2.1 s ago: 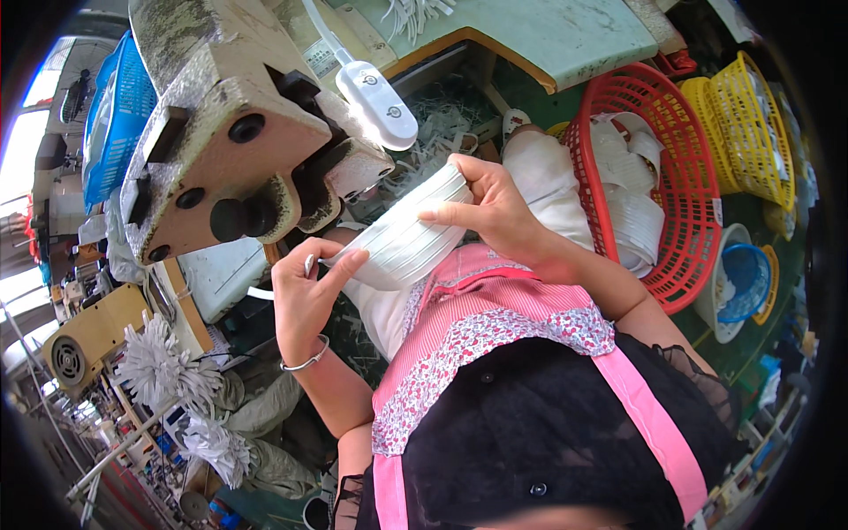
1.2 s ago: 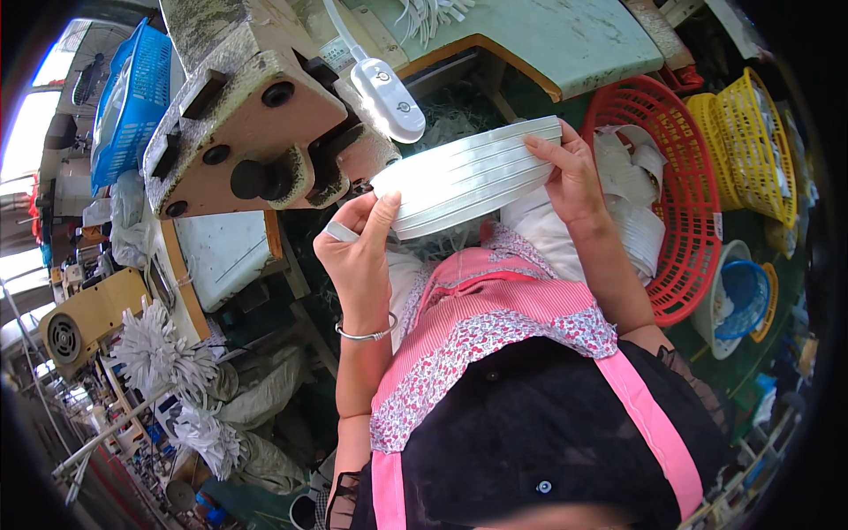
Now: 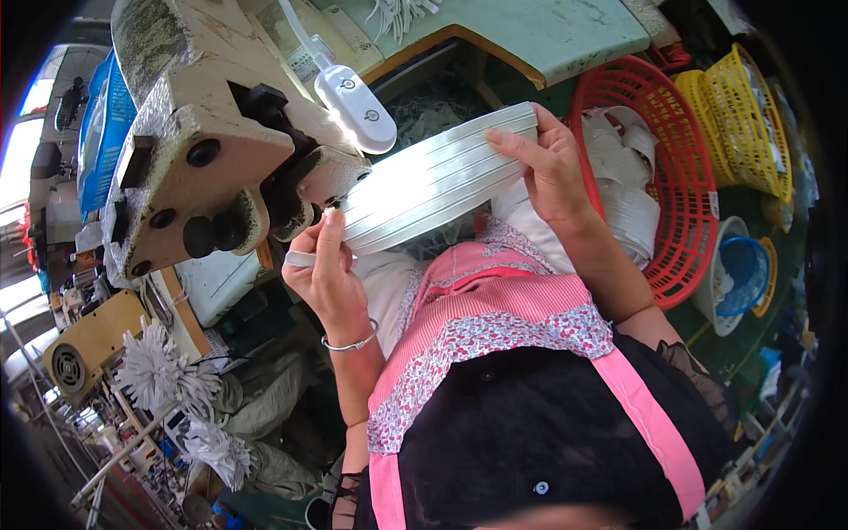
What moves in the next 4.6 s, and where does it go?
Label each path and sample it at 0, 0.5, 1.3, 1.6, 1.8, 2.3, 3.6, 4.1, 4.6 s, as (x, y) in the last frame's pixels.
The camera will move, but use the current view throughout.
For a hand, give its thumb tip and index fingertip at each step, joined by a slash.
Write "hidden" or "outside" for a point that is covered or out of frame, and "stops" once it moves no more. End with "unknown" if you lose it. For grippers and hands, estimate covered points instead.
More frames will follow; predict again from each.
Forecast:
bunch of white strips: (431, 182) (415, 188) (361, 214) (332, 233) (311, 245) (397, 240) (435, 174) (416, 178) (393, 194)
left hand: (332, 215)/(335, 216) (306, 209)/(316, 207) (264, 225)/(274, 231) (249, 231)/(258, 234) (243, 238)/(254, 229) (320, 244)/(337, 239) (347, 207)/(346, 212) (310, 211)/(322, 210) (287, 220)/(299, 213)
right hand: (500, 138)/(499, 120) (471, 150)/(473, 136) (390, 197)/(402, 182) (366, 218)/(355, 216) (340, 227)/(331, 229) (452, 182)/(429, 184) (502, 136)/(502, 121) (464, 147)/(467, 133) (439, 175)/(443, 157)

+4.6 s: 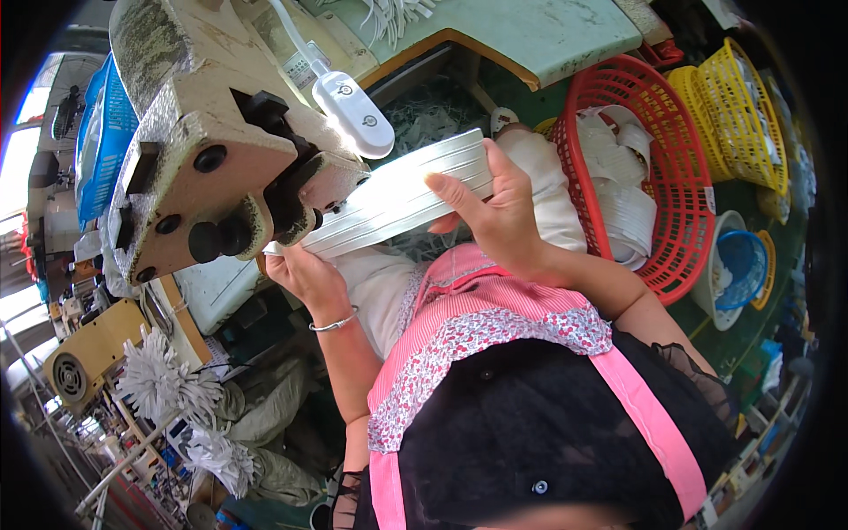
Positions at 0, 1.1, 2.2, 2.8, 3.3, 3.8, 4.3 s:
bunch of white strips: (391, 199) (333, 263) (434, 172) (432, 186) (427, 173) (417, 176) (397, 190)
left hand: (286, 227)/(298, 220) (251, 282)/(260, 267) (359, 207)/(351, 211) (352, 212)/(338, 212) (332, 218)/(328, 220) (316, 210)/(327, 207) (292, 220)/(303, 223)
right hand: (436, 179)/(440, 161) (345, 251)/(335, 253) (525, 131)/(513, 128) (522, 153)/(506, 152) (505, 131)/(492, 126) (484, 138)/(476, 135) (459, 159)/(452, 157)

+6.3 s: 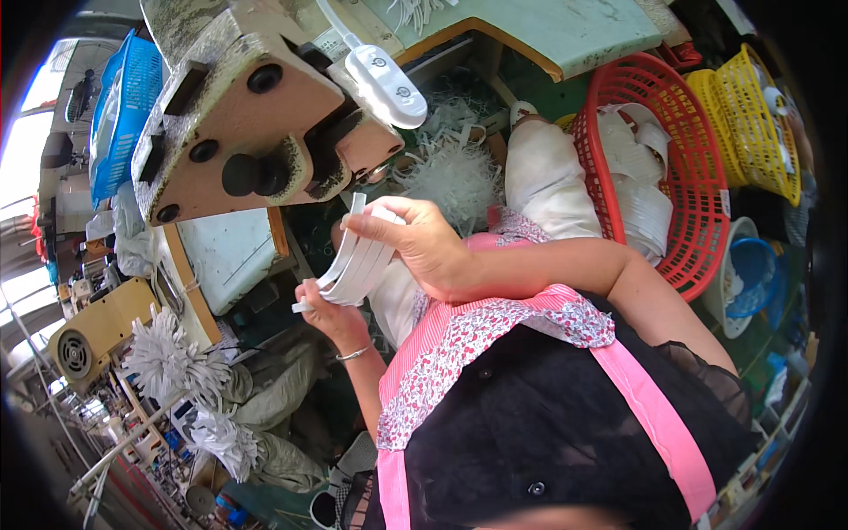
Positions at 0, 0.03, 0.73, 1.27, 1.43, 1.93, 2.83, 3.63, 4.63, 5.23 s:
bunch of white strips: (358, 260) (360, 259) (381, 243) (374, 257) (388, 250) (417, 208) (424, 155) (415, 162) (378, 187) (312, 240)
left hand: (328, 282)/(313, 282) (342, 277)/(323, 280) (336, 271)/(348, 271) (309, 274)/(321, 273) (308, 272)/(320, 279) (302, 250)/(323, 246) (381, 185)/(381, 188) (335, 197)/(343, 214) (276, 213)/(291, 224) (251, 260)/(264, 255)
right hand: (353, 225)/(346, 229) (355, 223)/(349, 227) (374, 208)/(372, 211) (389, 210)/(383, 215) (438, 198)/(420, 195) (446, 192)/(433, 188) (454, 141)/(443, 131) (423, 172)/(406, 177) (425, 179)/(405, 191) (341, 220)/(327, 234)

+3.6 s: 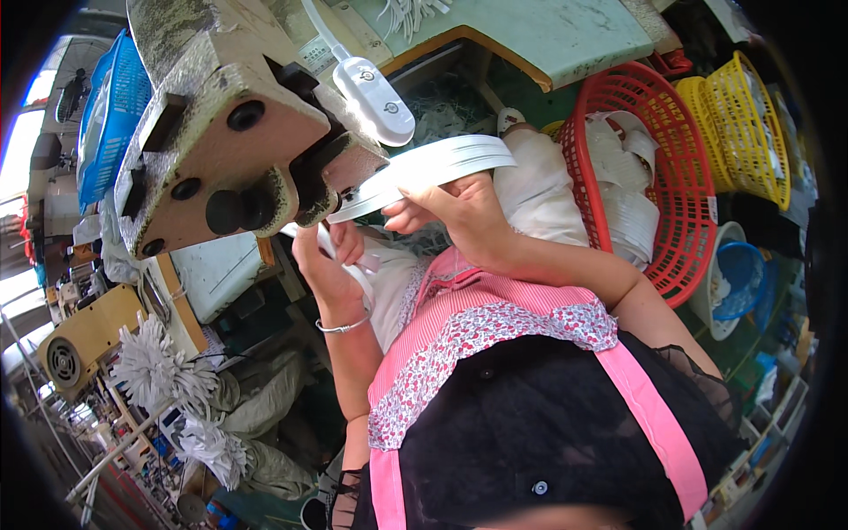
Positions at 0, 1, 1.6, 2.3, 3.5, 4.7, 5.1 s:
bunch of white strips: (404, 174) (366, 198) (299, 249) (425, 204) (395, 174) (370, 186) (328, 211)
left hand: (323, 207)/(331, 225) (263, 222)/(279, 233) (238, 268)/(250, 263) (388, 226)/(386, 221) (332, 211)/(342, 213) (271, 224)/(276, 240) (248, 233)/(254, 239)
right hand: (412, 184)/(395, 188) (414, 192)/(393, 203) (329, 232)/(315, 244) (437, 216)/(426, 211) (407, 182)/(394, 178) (442, 170)/(436, 175) (380, 197)/(377, 208)

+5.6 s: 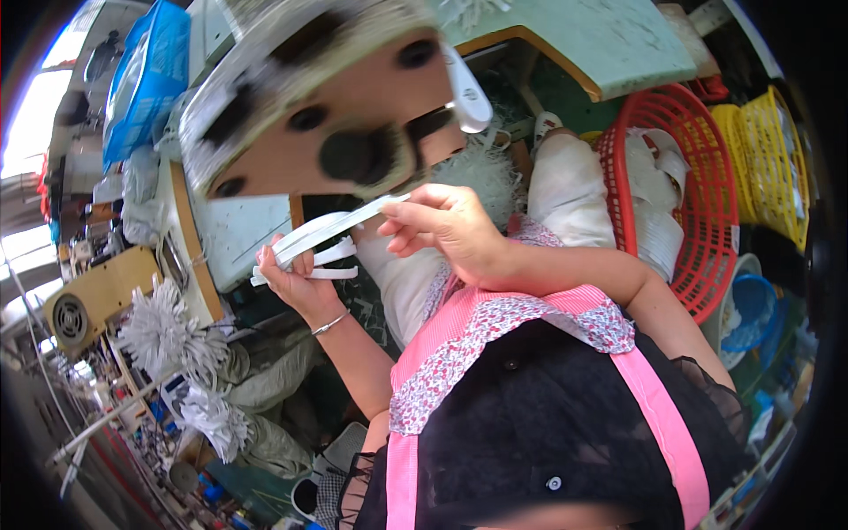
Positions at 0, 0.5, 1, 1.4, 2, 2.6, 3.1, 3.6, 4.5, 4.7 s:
bunch of white strips: (322, 232) (379, 244) (472, 235) (520, 178) (494, 198) (514, 152) (514, 152) (514, 153) (474, 149) (474, 152)
left hand: (265, 248)/(274, 253) (356, 217)/(353, 221) (476, 171)/(473, 180) (446, 198)/(457, 183) (322, 231)/(350, 237) (427, 185)/(435, 185) (417, 185)/(424, 184) (418, 184)/(422, 180) (380, 201)/(390, 198) (360, 212)/(369, 206)
right hand: (397, 205)/(387, 214) (446, 259)/(432, 200) (471, 274)/(452, 266) (520, 173)/(503, 169) (486, 184)/(471, 181) (500, 156)/(492, 142) (495, 158)/(486, 144) (495, 158)/(486, 146) (453, 162)/(442, 155) (449, 163)/(436, 162)

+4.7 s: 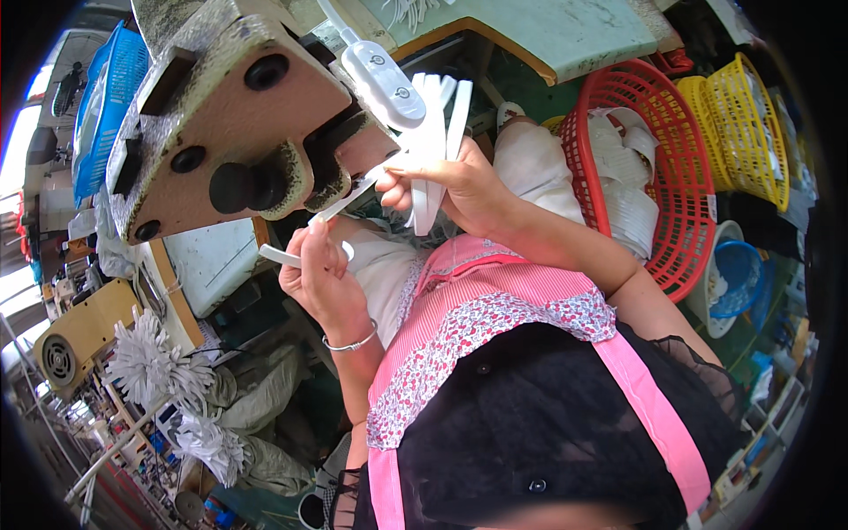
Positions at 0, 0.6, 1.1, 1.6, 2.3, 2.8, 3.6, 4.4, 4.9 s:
bunch of white strips: (424, 151) (429, 149) (425, 156) (459, 143) (436, 152) (448, 149) (401, 180) (452, 154) (436, 149)
left hand: (315, 224)/(325, 217) (359, 195)/(354, 197) (342, 201)/(346, 218) (367, 194)/(363, 194) (332, 209)/(333, 218) (302, 226)/(307, 243) (266, 273)/(277, 291) (370, 194)/(376, 197) (358, 195)/(362, 195)
right hand: (398, 164)/(386, 166) (399, 171)/(388, 163) (388, 178)/(382, 172) (445, 144)/(435, 142) (408, 166)/(398, 167) (423, 153)/(411, 156) (369, 196)/(364, 200) (414, 178)/(404, 176) (395, 179)/(386, 170)

